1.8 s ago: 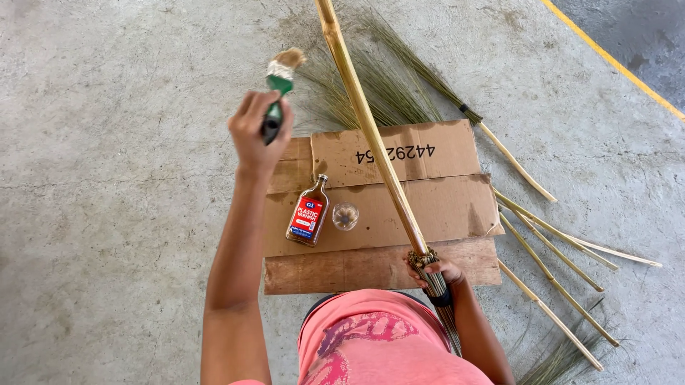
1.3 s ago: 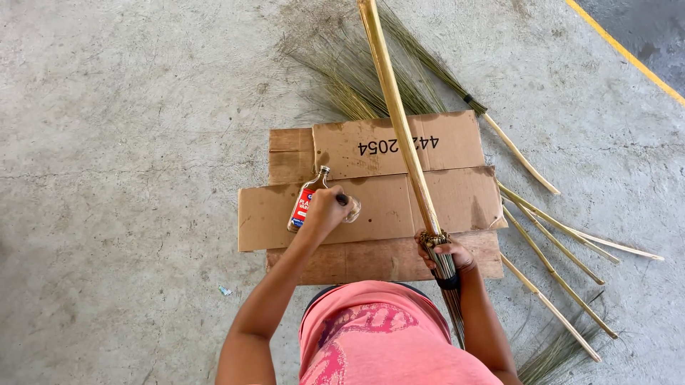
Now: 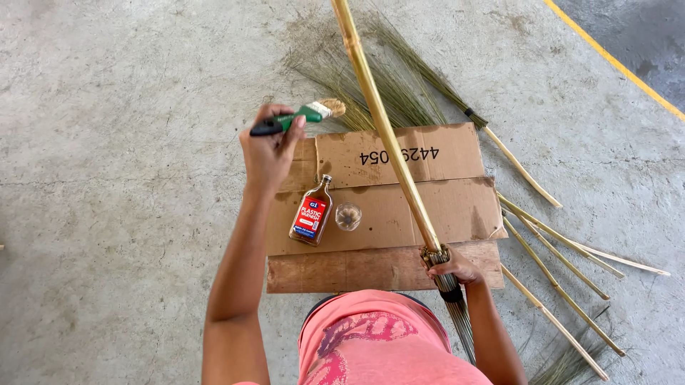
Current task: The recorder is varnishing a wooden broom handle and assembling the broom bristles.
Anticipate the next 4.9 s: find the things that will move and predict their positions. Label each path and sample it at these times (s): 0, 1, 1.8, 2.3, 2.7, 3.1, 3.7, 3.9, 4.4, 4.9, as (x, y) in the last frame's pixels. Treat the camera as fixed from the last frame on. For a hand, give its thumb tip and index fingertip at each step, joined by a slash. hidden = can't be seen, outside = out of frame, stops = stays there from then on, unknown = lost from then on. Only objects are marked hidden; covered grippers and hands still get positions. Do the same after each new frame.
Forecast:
green-handled paintbrush: (300, 117) (272, 74) (285, 75) (295, 112) (298, 112) (294, 111) (303, 127) (299, 121) (280, 77) (282, 92)
grass broom with wooden handle: (404, 176) (388, 167) (386, 167) (386, 169) (382, 171) (380, 170) (387, 169) (389, 170) (380, 171) (379, 172)
left hand: (296, 115)/(293, 116) (273, 71)/(269, 73) (286, 85)/(283, 85) (294, 116)/(295, 114) (299, 116)/(299, 115) (292, 114)/(292, 115) (303, 123)/(304, 125) (292, 112)/(292, 117) (283, 76)/(281, 77) (278, 90)/(276, 93)
right hand: (430, 274)/(419, 249) (458, 296)/(433, 283) (452, 295)/(426, 287) (449, 298)/(424, 287) (450, 301)/(424, 289) (449, 300)/(425, 290) (451, 297)/(428, 288) (451, 297)/(428, 288) (450, 307)/(427, 298) (423, 288)/(419, 269)

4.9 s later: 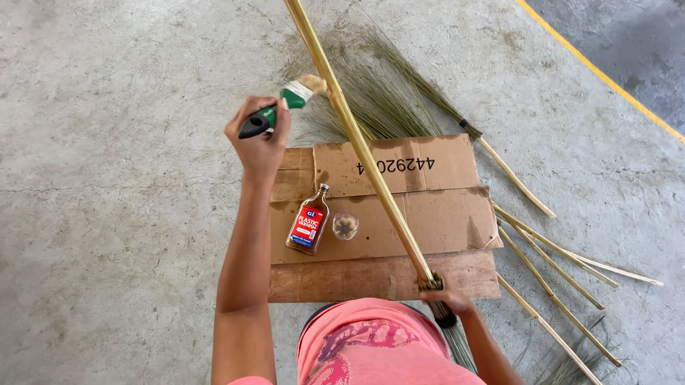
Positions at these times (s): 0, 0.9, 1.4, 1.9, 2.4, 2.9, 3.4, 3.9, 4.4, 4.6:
green-handled paintbrush: (284, 104) (334, 194) (343, 216) (336, 216) (336, 222) (335, 218) (337, 218) (337, 205) (343, 199) (340, 204)
grass broom with wooden handle: (377, 182) (392, 185) (406, 176) (403, 177) (395, 178) (397, 179) (403, 180) stops
small clear plastic cup: (345, 225) (345, 225) (345, 225) (345, 225) (345, 225) (359, 223) (361, 224) (357, 211) (335, 204) (335, 208)
left hand: (280, 102)/(278, 104) (341, 190)/(330, 200) (350, 211)/(342, 216) (344, 211)/(334, 217) (346, 215)/(335, 224) (339, 209)/(330, 217) (360, 243)/(348, 229) (349, 220)/(348, 211) (339, 216)/(348, 211) (338, 221)/(345, 215)
right hand: (421, 298)/(417, 279) (414, 277)/(418, 270) (414, 260)/(422, 256) (426, 255)/(420, 252) (417, 253)/(417, 247) (411, 252)/(416, 242) (415, 251)/(420, 243) stops

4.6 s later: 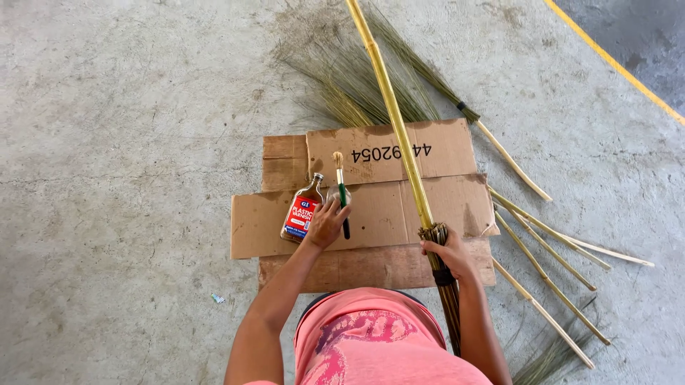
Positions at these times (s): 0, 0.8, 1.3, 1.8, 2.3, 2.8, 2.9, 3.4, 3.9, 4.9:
green-handled paintbrush: (342, 194) (364, 146) (354, 155) (345, 154) (337, 152) (342, 158) (332, 158) (362, 177) (383, 194) (323, 122)
grass broom with wooden handle: (412, 169) (395, 156) (387, 157) (378, 158) (384, 162) (371, 160) (371, 158) (371, 150) (377, 148) (382, 147)
left hand: (340, 210)/(348, 205) (374, 147)/(367, 142) (370, 159)/(359, 149) (364, 157)/(352, 150) (358, 151)/(349, 147) (363, 163)/(348, 157) (354, 156)/(339, 152) (380, 176)/(367, 173) (398, 192)/(386, 187) (341, 121)/(329, 123)
right hand: (422, 242)/(427, 233) (415, 237)/(415, 224) (414, 246)/(412, 230) (421, 234)/(408, 225) (427, 257)/(405, 237) (398, 252)/(404, 218) (393, 248)/(404, 215) (389, 227)/(399, 210) (385, 216)/(409, 189) (391, 216)/(408, 203)

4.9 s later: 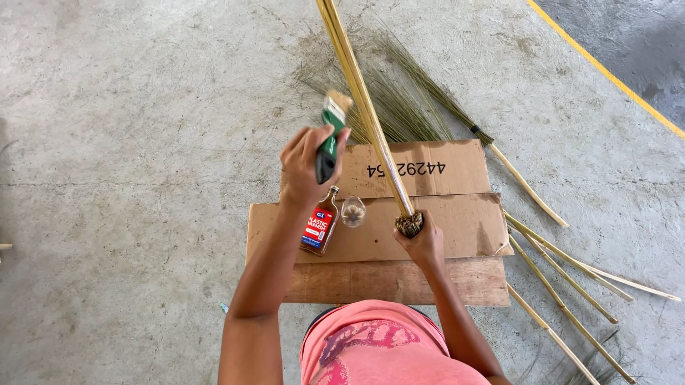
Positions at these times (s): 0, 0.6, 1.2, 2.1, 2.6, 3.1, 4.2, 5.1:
green-handled paintbrush: (331, 134) (336, 133) (346, 165) (249, 94) (283, 127) (222, 73) (204, 38) (217, 114)
grass broom with wooden handle: (387, 163) (380, 167) (387, 170) (374, 166) (362, 170) (338, 166) (338, 171) (369, 165)
left hand: (348, 133)/(336, 135) (352, 134)/(339, 129) (362, 168)/(354, 156) (267, 94)/(257, 89) (299, 121)/(293, 126) (234, 58)/(229, 69) (216, 33)/(204, 31) (224, 109)/(224, 112)
right hand: (394, 230)/(411, 218) (392, 240)/(401, 226) (397, 251)/(402, 235) (414, 286)/(420, 269) (423, 293)/(432, 276) (428, 307)/(437, 290) (435, 319)/(446, 300) (434, 299)/(443, 279)

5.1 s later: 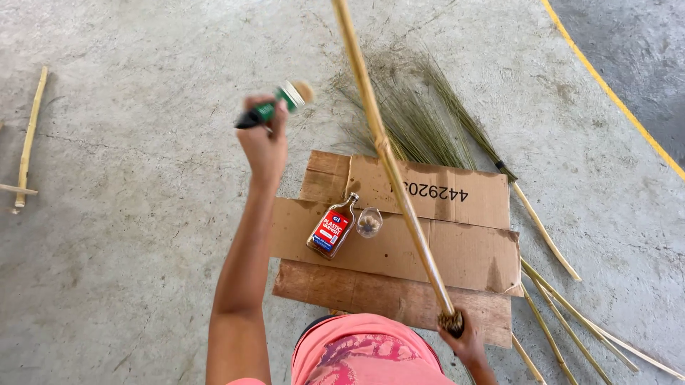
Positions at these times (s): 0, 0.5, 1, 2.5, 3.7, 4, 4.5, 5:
green-handled paintbrush: (274, 106) (363, 215) (367, 220) (330, 175) (290, 120) (302, 128) (298, 133) (333, 173)
grass broom with wooden handle: (396, 182) (422, 197) (427, 200) (404, 190) (385, 191) (383, 191) (377, 190) (375, 192)
left hand: (281, 102)/(280, 105) (374, 214)/(364, 216) (369, 223)/(365, 217) (338, 169)/(339, 174) (296, 119)/(292, 120) (311, 124)/(307, 124) (307, 130)/(302, 128) (343, 166)/(337, 166)
right hand: (438, 328)/(450, 309) (425, 309)/(430, 294) (427, 312)/(431, 307) (423, 304)/(428, 295) (428, 324)/(430, 303) (426, 324)/(432, 298) (428, 325)/(430, 304) (423, 320)/(423, 310)

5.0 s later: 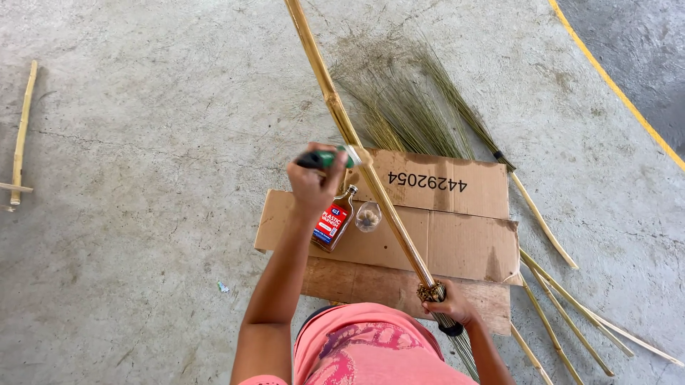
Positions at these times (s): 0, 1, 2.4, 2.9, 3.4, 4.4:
green-handled paintbrush: (332, 159) (341, 185) (373, 220) (351, 203) (350, 211) (348, 212)
grass broom with wooden handle: (374, 182) (365, 183) (376, 166) (374, 168) (372, 170) (365, 170)
left hand: (341, 153)/(335, 153) (355, 184)/(347, 184) (384, 220)/(374, 215) (363, 206)/(354, 197) (361, 218)/(353, 209) (360, 212)/(351, 204)
right hand: (424, 307)/(424, 298) (400, 274)/(407, 258) (386, 239)/(399, 221) (388, 243)/(402, 222) (385, 239)/(404, 217) (382, 242)/(401, 216)

